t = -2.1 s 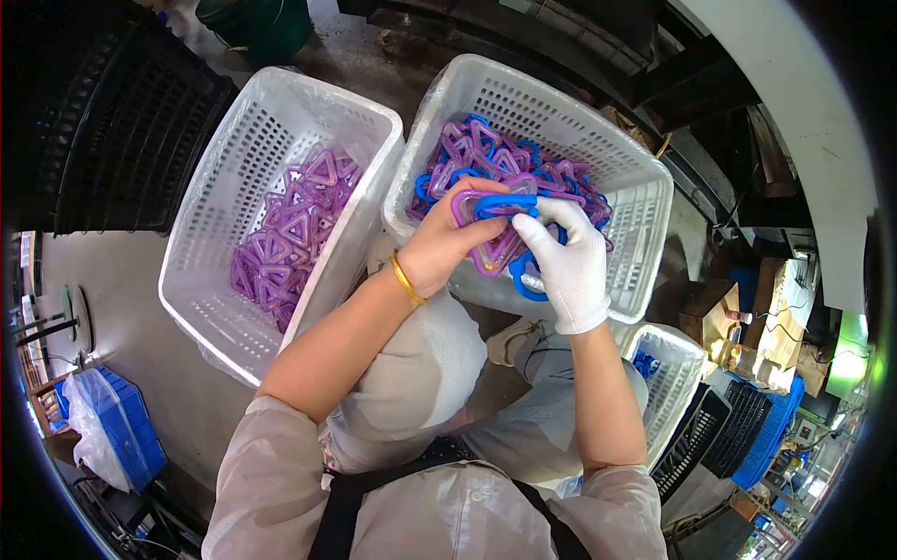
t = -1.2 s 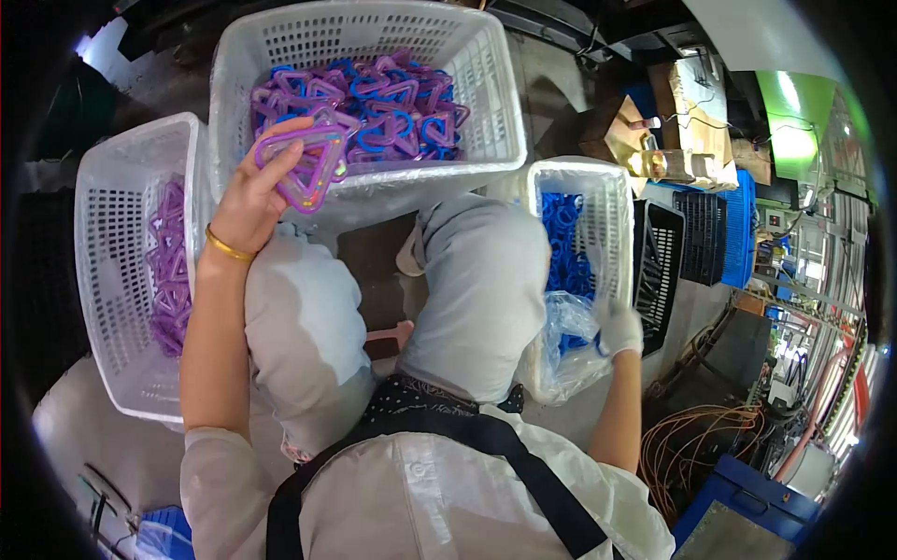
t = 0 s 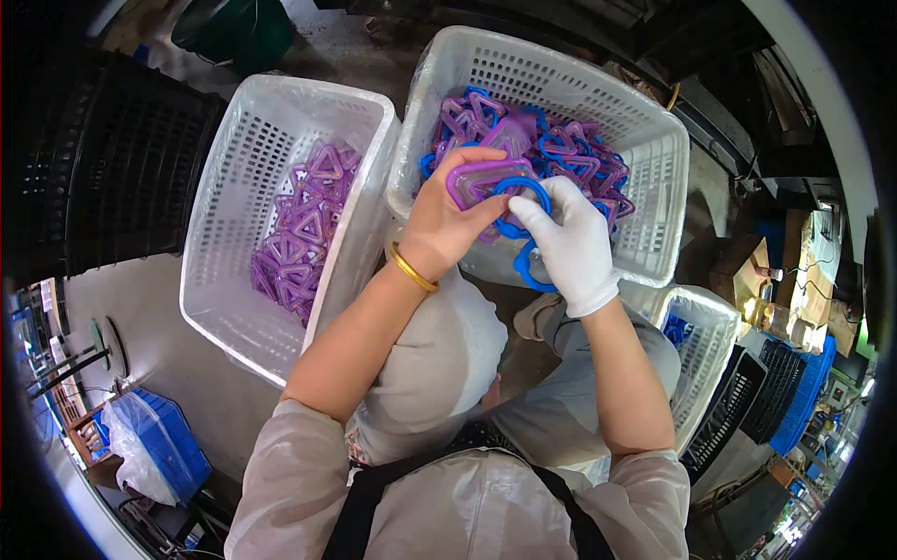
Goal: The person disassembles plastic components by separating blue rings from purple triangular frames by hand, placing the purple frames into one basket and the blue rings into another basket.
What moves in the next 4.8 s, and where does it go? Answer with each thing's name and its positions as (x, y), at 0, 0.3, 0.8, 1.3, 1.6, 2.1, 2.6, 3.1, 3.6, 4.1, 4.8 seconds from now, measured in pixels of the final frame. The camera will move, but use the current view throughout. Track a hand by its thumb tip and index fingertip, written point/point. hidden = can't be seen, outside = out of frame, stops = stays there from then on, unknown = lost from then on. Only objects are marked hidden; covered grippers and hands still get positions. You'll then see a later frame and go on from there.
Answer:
purple triangular frames: (489, 185) (497, 188) (501, 190) (463, 156) (512, 190) (495, 173) (493, 182) (490, 167) (471, 208) hidden hidden
blue plastic rings: (527, 231) (531, 237) (532, 239) (548, 234) (545, 224) (524, 197) (526, 199) (533, 170) (499, 182) hidden hidden
left hand: (511, 201)/(500, 157) (518, 223)/(514, 166) (512, 216)/(510, 163) (468, 163)/(463, 144) (530, 205)/(534, 192) (509, 191)/(503, 161) (507, 203)/(504, 182) (504, 177)/(492, 162) (466, 235)/(466, 195) (316, 298)/(301, 269) (308, 299)/(307, 298)
right hand: (517, 201)/(532, 205) (524, 209)/(544, 201) (525, 192)/(536, 203) (558, 169)/(557, 190) (596, 153)/(569, 158) (526, 179)/(539, 176) (522, 181)/(532, 181) (538, 152)/(533, 163) (521, 157)/(507, 171) (718, 241)/(713, 230) (600, 363)/(598, 362)

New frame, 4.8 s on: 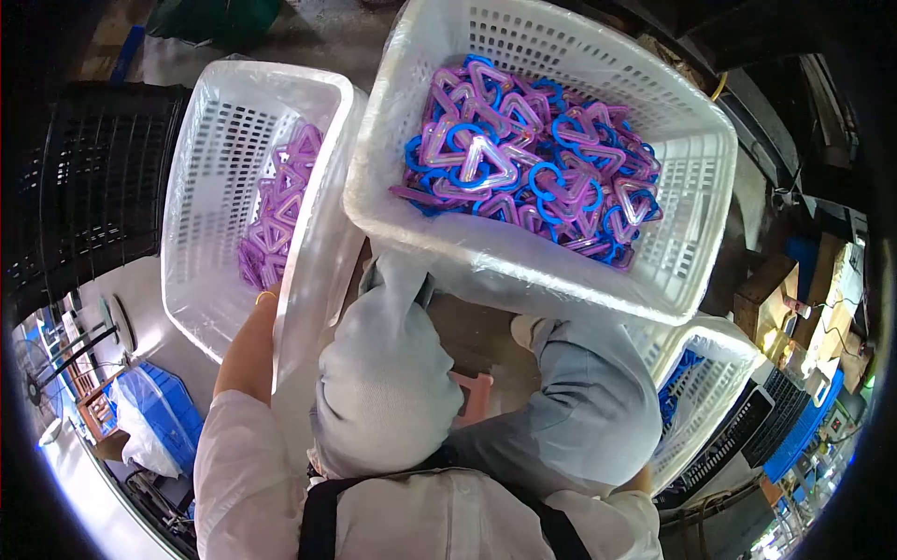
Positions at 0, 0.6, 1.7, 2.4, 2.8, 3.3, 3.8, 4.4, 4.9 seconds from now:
purple triangular frames: hidden (192, 230) (396, 224) (487, 269) (486, 302) (443, 241) (465, 223) (452, 214) (462, 231)
blue plastic rings: hidden (707, 417) (465, 300) (656, 510) (705, 483) (495, 297) (514, 300) (500, 332) (513, 309)
left hand: (292, 290)/(293, 288) (188, 228)/(179, 218) (358, 183)/(422, 195) (476, 267)/(488, 169) (512, 307)/(543, 283) (461, 222)/(488, 226) (487, 255)/(493, 246) (411, 222)/(447, 190) (464, 245)/(477, 184)
right hand: (601, 377)/(600, 375) (723, 416)/(727, 405) (455, 254)/(474, 224) (664, 510)/(669, 502) (737, 474)/(725, 461) (552, 236)/(516, 250) (509, 292)/(527, 276) (489, 273)/(498, 268) (498, 269)/(517, 268)

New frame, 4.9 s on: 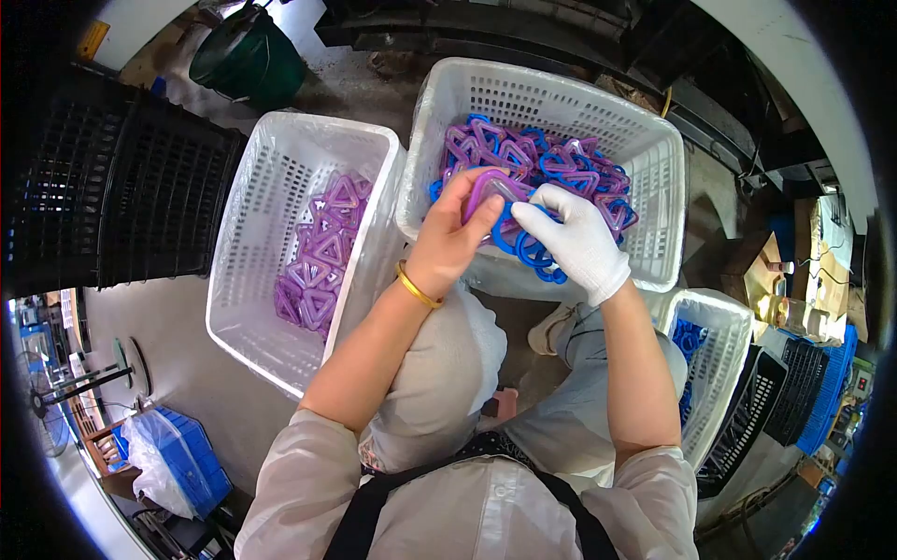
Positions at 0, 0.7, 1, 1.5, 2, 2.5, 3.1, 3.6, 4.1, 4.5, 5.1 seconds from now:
purple triangular frames: (495, 196) (496, 205) (477, 185) (454, 185) (460, 183) (462, 169) hidden hidden hidden hidden hidden
blue plastic rings: (530, 241) (538, 235) (543, 215) (519, 257) (514, 252) (553, 202) (559, 165) (545, 176) (533, 185) (526, 191) (500, 182)
left hand: (498, 199)/(499, 173) (497, 203)/(496, 171) (476, 183)/(473, 164) (441, 189)/(446, 161) (458, 182)/(467, 162) (464, 176)/(461, 155) outside (387, 481)/(388, 463) (312, 270)/(302, 256) (322, 270)/(314, 261) (483, 173)/(486, 147)
right hand: (518, 211)/(527, 220) (552, 164)/(540, 190) (562, 165)/(544, 182) (498, 191)/(488, 207) (500, 198)/(494, 194) (595, 147)/(555, 161) (571, 171)/(569, 147) (509, 197)/(510, 197) (575, 188)/(582, 191) (531, 175)/(526, 182) (499, 169)/(497, 168)

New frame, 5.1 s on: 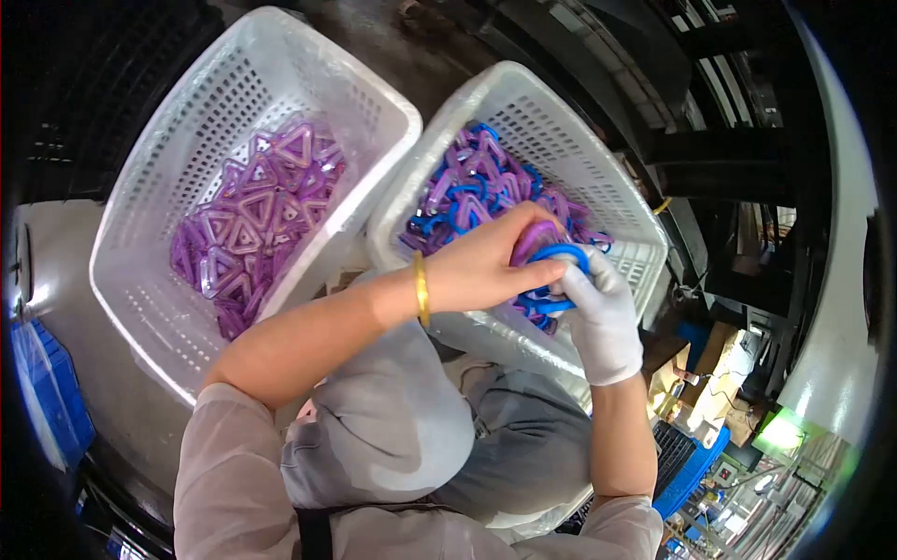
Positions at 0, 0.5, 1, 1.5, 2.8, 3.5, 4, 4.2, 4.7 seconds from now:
blue plastic rings: (554, 277) (565, 304) (552, 266) (541, 299) (534, 282) (540, 267) (544, 262) (547, 251) hidden
purple triangular frame: (534, 241) (530, 218) (536, 237) (525, 262) hidden hidden hidden hidden hidden
purple triangular frame: hidden hidden hidden hidden hidden (514, 235) (517, 238) (519, 253) hidden
left hand: (552, 267)/(562, 231) (523, 214)/(527, 202) (543, 238)/(533, 216) (530, 283)/(536, 258) (263, 263)/(250, 263) (519, 252)/(509, 235) (521, 258)/(506, 231) (525, 272)/(514, 244) (249, 233)/(237, 218)
right hand: (564, 266)/(554, 255) (577, 259)/(565, 252) (566, 254)/(560, 251) (541, 285)/(561, 276) (537, 275)/(539, 259) (563, 256)/(561, 241) (554, 246)/(548, 250) (569, 235)/(548, 244) (540, 250)/(535, 247)

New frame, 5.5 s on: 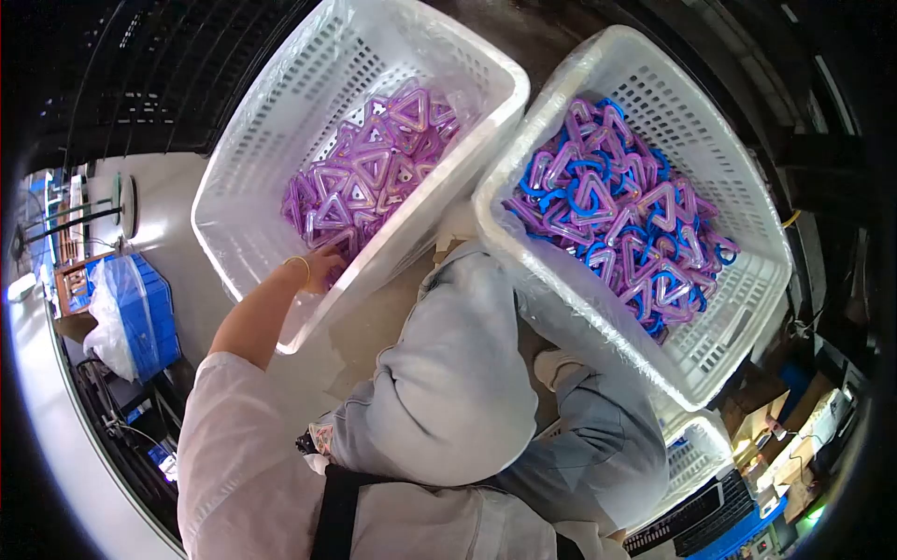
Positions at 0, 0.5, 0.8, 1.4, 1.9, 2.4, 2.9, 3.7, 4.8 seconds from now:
purple triangular frames: hidden hidden (292, 204) (788, 371) (715, 368) (726, 374) (731, 382) (732, 349) (694, 345)
blue plastic rings: hidden hidden hidden (740, 430) (710, 470) (699, 430) (683, 412) (679, 431) (701, 394)
left hand: (328, 284)/(342, 267) (319, 263)/(324, 247) (289, 228)/(281, 214) (776, 415)/(812, 329) (738, 371)/(744, 309) (722, 396)/(744, 331) (712, 399)/(755, 356) (729, 374)/(755, 282) (691, 392)/(714, 299)
right hand: (601, 470)/(595, 468) (596, 471)/(591, 469) (650, 491)/(646, 486) (777, 427)/(771, 410) (741, 452)/(769, 403) (737, 422)/(709, 409) (718, 402)/(697, 377) (749, 392)/(697, 389) (728, 390)/(709, 371)

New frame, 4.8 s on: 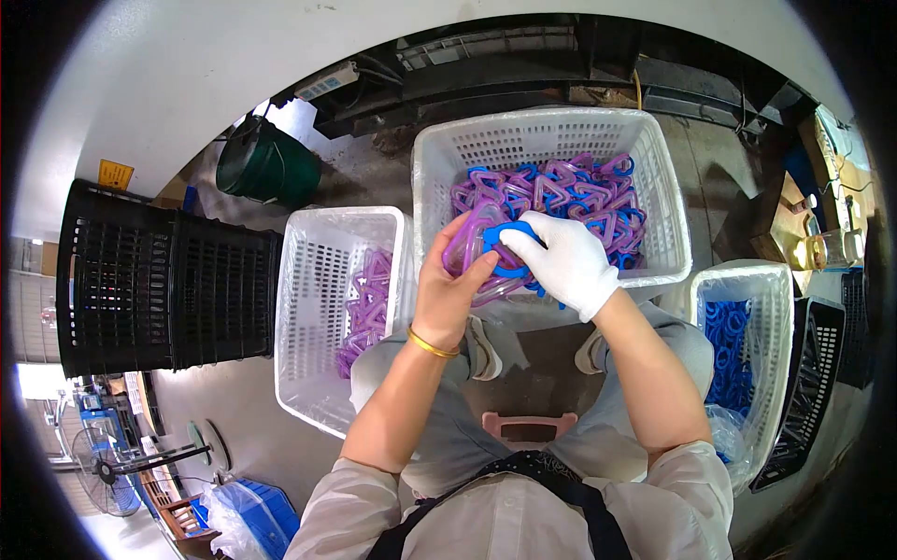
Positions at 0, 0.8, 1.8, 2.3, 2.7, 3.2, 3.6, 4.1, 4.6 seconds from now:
purple triangular frames: (474, 241) (466, 236) (461, 228) (396, 211) (468, 222) (464, 208) (478, 215) (477, 220) (458, 209)
blue plastic rings: (516, 252) (500, 262) (509, 254) (546, 240) (500, 258) (512, 231) (513, 230) (512, 234) (489, 240)
left hand: (494, 256)/(472, 218) (476, 254)/(461, 213) (472, 234)/(442, 204) (392, 212)/(384, 193) (476, 226)/(479, 201) (470, 204)/(466, 187) (492, 225)/(483, 201) (490, 229)/(485, 222) (473, 215)/(465, 208)
right hand: (506, 235)/(521, 240) (493, 250)/(517, 250) (530, 212)/(523, 224) (564, 177)/(551, 184) (484, 217)/(480, 198) (499, 199)/(499, 203) (499, 214)/(516, 209) (495, 210)/(507, 215) (487, 188)/(492, 214)

